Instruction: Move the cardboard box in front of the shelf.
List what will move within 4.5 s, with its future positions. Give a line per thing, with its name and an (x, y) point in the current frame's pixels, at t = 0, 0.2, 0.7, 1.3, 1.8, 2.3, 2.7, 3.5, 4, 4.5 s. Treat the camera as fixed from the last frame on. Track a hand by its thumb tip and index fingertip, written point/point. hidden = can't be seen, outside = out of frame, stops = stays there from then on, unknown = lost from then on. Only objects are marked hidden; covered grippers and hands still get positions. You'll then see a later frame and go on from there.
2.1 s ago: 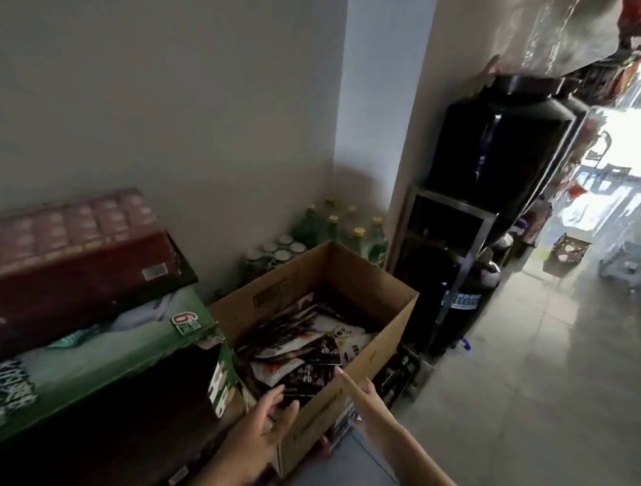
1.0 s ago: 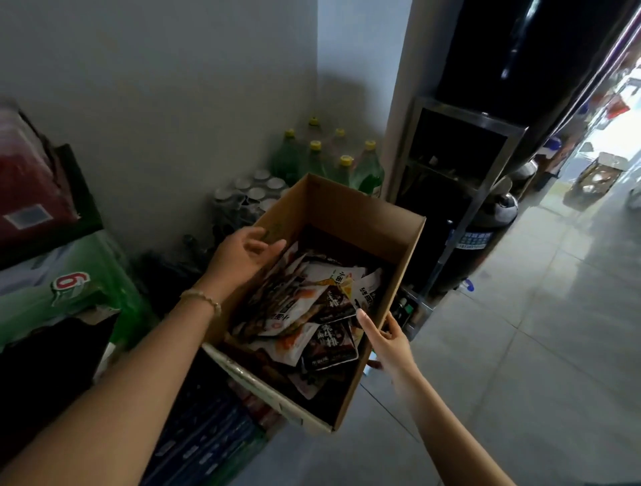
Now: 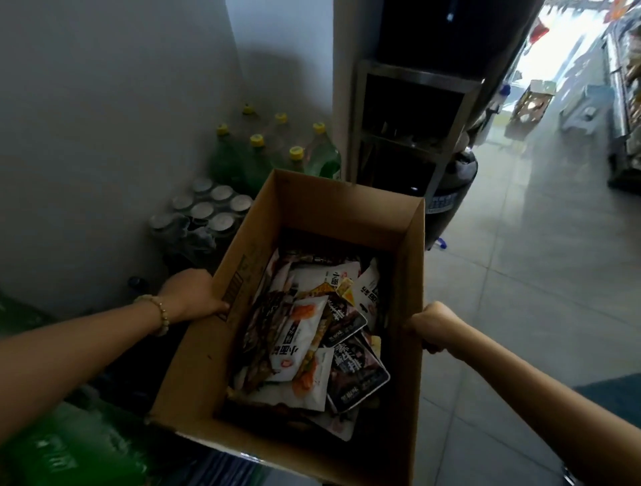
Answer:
open brown cardboard box: (301, 326) (381, 327) (632, 307) outside outside outside outside outside outside (633, 34)
left hand: (232, 305)/(206, 307) (286, 299)/(259, 302) (504, 263)/(491, 267) (602, 182)/(588, 182) (621, 98)/(608, 98) (612, 39)/(603, 40) (622, 3)/(611, 5) outside (616, 8)/(609, 10) (601, 44)/(596, 47)
right hand: (409, 328)/(412, 336) (499, 330)/(510, 338) outside outside outside outside outside outside outside outside

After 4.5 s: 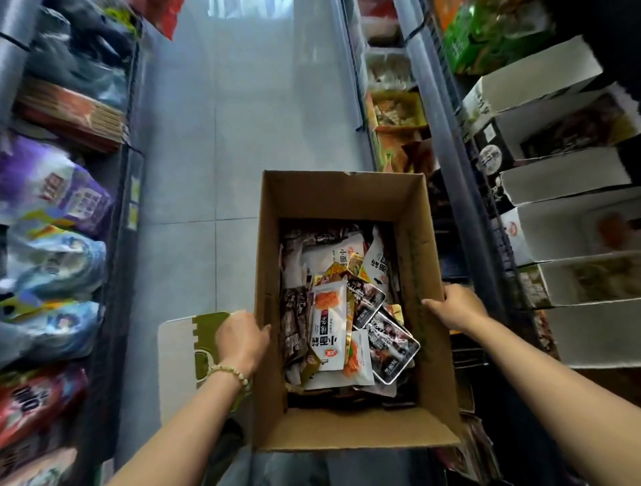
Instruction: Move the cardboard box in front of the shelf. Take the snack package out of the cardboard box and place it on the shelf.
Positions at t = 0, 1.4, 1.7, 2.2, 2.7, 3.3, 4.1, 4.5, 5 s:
open brown cardboard box: (351, 311) (374, 325) (377, 317) (397, 297) (409, 289) (375, 299) (371, 308) stops
black vegetarian steak packet: (365, 301) (365, 301) (365, 301) (365, 301) (365, 301) (365, 301) (360, 297) (360, 294) (386, 289)
black vegetarian steak packet: (391, 346) (391, 346) (391, 346) (391, 346) (391, 346) (391, 346) (393, 315) (392, 304) (427, 306)
left hand: (267, 319)/(255, 327) (325, 272)/(296, 255) (373, 239)/(361, 192) (443, 282)/(467, 266) (430, 288)/(443, 274) (422, 289)/(453, 272) (369, 304)/(385, 295) (371, 301)/(377, 299) (415, 286)/(414, 288)
right hand: (420, 298)/(430, 304) (445, 337)/(451, 332) (434, 339)/(461, 332) (434, 344)/(472, 336) (430, 326)/(459, 338) (428, 326)/(461, 324) (375, 312)/(403, 324) (379, 308)/(399, 305) (415, 304)/(452, 314)

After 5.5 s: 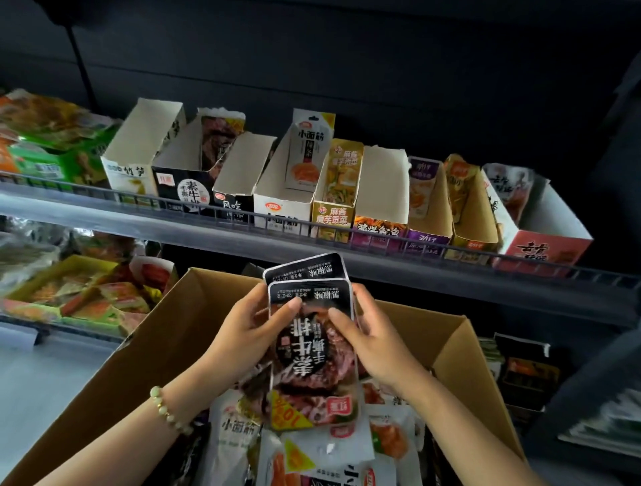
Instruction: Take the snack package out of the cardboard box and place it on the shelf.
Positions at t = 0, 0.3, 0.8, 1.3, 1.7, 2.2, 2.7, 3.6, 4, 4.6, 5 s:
black vegetarian steak packet: (312, 356) (296, 332) (332, 295) (310, 323) (287, 278) (236, 100) (206, 148) (214, 148) stops
black vegetarian steak packet: (306, 269) (288, 257) hidden hidden hidden hidden hidden hidden hidden hidden hidden
white spicy gluten strip packet: (330, 441) (284, 401) (284, 401) (284, 401) (284, 401) hidden hidden hidden hidden (291, 413) (267, 415)
left hand: (297, 302)/(304, 289) (275, 277)/(286, 281) (291, 308)/(304, 321) (271, 279)/(278, 287) (233, 221)/(253, 243) (176, 131)/(174, 134) (204, 167)/(190, 183) (204, 162)/(200, 175) (204, 197)/(202, 175) (296, 400)/(294, 361) (307, 430)/(294, 379)
right hand: (321, 310)/(330, 278) (310, 322)/(312, 304) (365, 285)/(352, 283) (340, 291)/(337, 287) (307, 274)/(304, 269) (244, 101)/(254, 87) (212, 148)/(213, 128) (218, 132)/(214, 109) (271, 193)/(258, 160) (345, 405)/(343, 370) (354, 422)/(374, 426)

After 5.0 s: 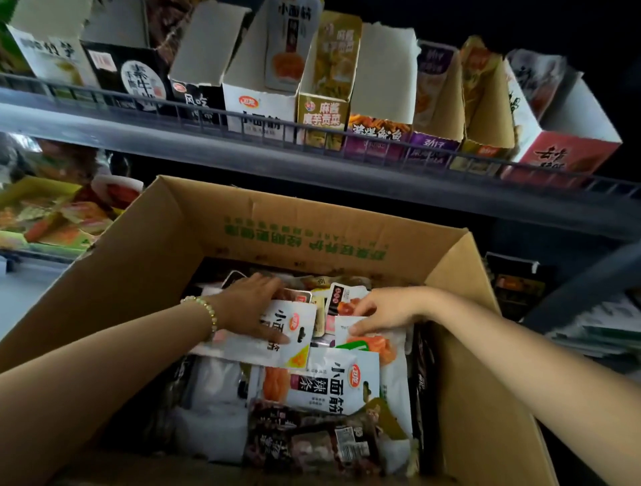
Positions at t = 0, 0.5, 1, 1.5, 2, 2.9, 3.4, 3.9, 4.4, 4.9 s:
white spicy gluten strip packet: (255, 331) (211, 255) (215, 261) (213, 280) (234, 283) (244, 280) (254, 260) (256, 246) (295, 221) hidden
white spicy gluten strip packet: (375, 353) (351, 225) (249, 267) (234, 290) (251, 274) (247, 269) (245, 255) hidden hidden hidden
white spicy gluten strip packet: (316, 381) (316, 381) (316, 381) (309, 373) (311, 311) (295, 313) (311, 288) (300, 269) (322, 276) (341, 218)
left hand: (297, 343)/(284, 298) (207, 196)/(219, 214) (236, 247)/(234, 235) (225, 260)/(227, 257) (276, 233)/(271, 248) (281, 256)/(283, 260) (272, 236)/(280, 241) (252, 202)/(281, 231) (305, 236)/(310, 231) (327, 249)/(318, 217)
right hand: (344, 335)/(365, 338) (410, 172)/(395, 183) (328, 264)/(322, 274) (352, 350)/(356, 343) (291, 249)/(291, 245) (299, 250)/(306, 228) (307, 235)/(305, 227) (313, 215)/(307, 212) (328, 229)/(334, 231) (339, 217)/(344, 188)

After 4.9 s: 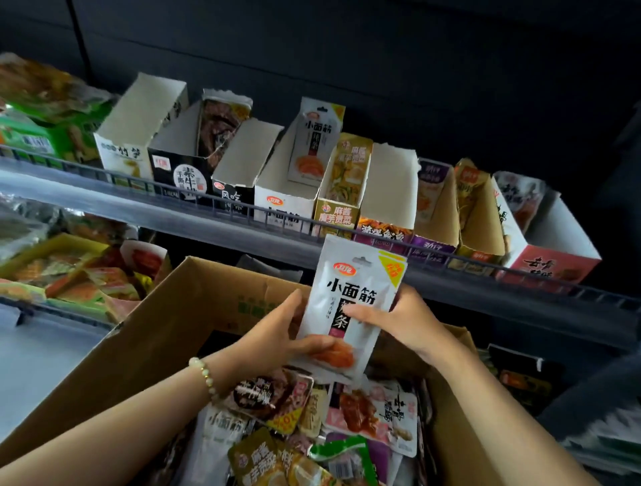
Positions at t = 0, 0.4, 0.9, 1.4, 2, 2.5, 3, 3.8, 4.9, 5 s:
white spicy gluten strip packet: (348, 309) (354, 173) (318, 103) (311, 130) (305, 154) (311, 148) (312, 143) stops
black vegetarian steak packet: (268, 396) hidden hidden hidden hidden hidden hidden (261, 403) (230, 387) (221, 366)
small yellow snack packet: (314, 409) (314, 409) (314, 409) (314, 409) (314, 409) (314, 409) (314, 409) (314, 409) (303, 340) (293, 300)
pink and white snack packet: (373, 414) hidden hidden hidden hidden hidden hidden (357, 413) (363, 410) (357, 393)
left hand: (333, 339)/(326, 305) (318, 189)/(319, 179) (281, 169)/(274, 174) (288, 178)/(256, 184) (286, 181)/(254, 183) (285, 182)/(255, 184) (283, 176)/(270, 184) (263, 395)/(269, 356) (263, 363)/(252, 357) (260, 330)/(248, 324)
right hand: (346, 311)/(352, 284) (349, 188)/(352, 165) (315, 112)/(323, 101) (307, 140)/(312, 125) (311, 140)/(319, 117) (324, 125)/(325, 107) (332, 112)/(334, 85) (327, 406)/(317, 367) (343, 385)/(351, 380) (342, 369)/(346, 364)

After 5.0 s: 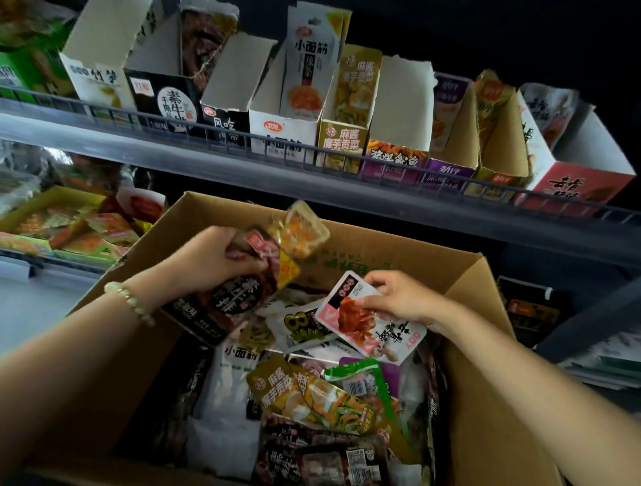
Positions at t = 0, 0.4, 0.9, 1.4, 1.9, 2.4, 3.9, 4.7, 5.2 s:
black vegetarian steak packet: (230, 291) (252, 274) (298, 290) (293, 277) (306, 264) (386, 182) (513, 149) (399, 147) (152, 71)
small yellow snack packet: (301, 231) (258, 192) (285, 185) (246, 173) (255, 152) (348, 53) (509, 22) (373, 15) outside
pink and white snack packet: (371, 321) (412, 243) (347, 264) (320, 232) (326, 214) (570, 109) (551, 130) (562, 97) (562, 97)
white and green kelp packet: (302, 323) (345, 233) (286, 230) (263, 213) (263, 196) (384, 116) (514, 90) (449, 88) (325, 9)
left hand: (268, 266)/(256, 260) (248, 227)/(257, 240) (314, 226)/(313, 228) (281, 212)/(285, 214) (288, 199)/(296, 201) (377, 120)/(368, 120) (575, 85)/(471, 111) (405, 119)/(384, 100) (142, 39)/(144, 39)
right hand: (354, 302)/(358, 296) (421, 218)/(406, 207) (344, 232)/(357, 224) (325, 257)/(323, 240) (347, 232)/(340, 227) (610, 108)/(568, 119) (548, 109)/(555, 85) (468, 95)/(461, 77) outside

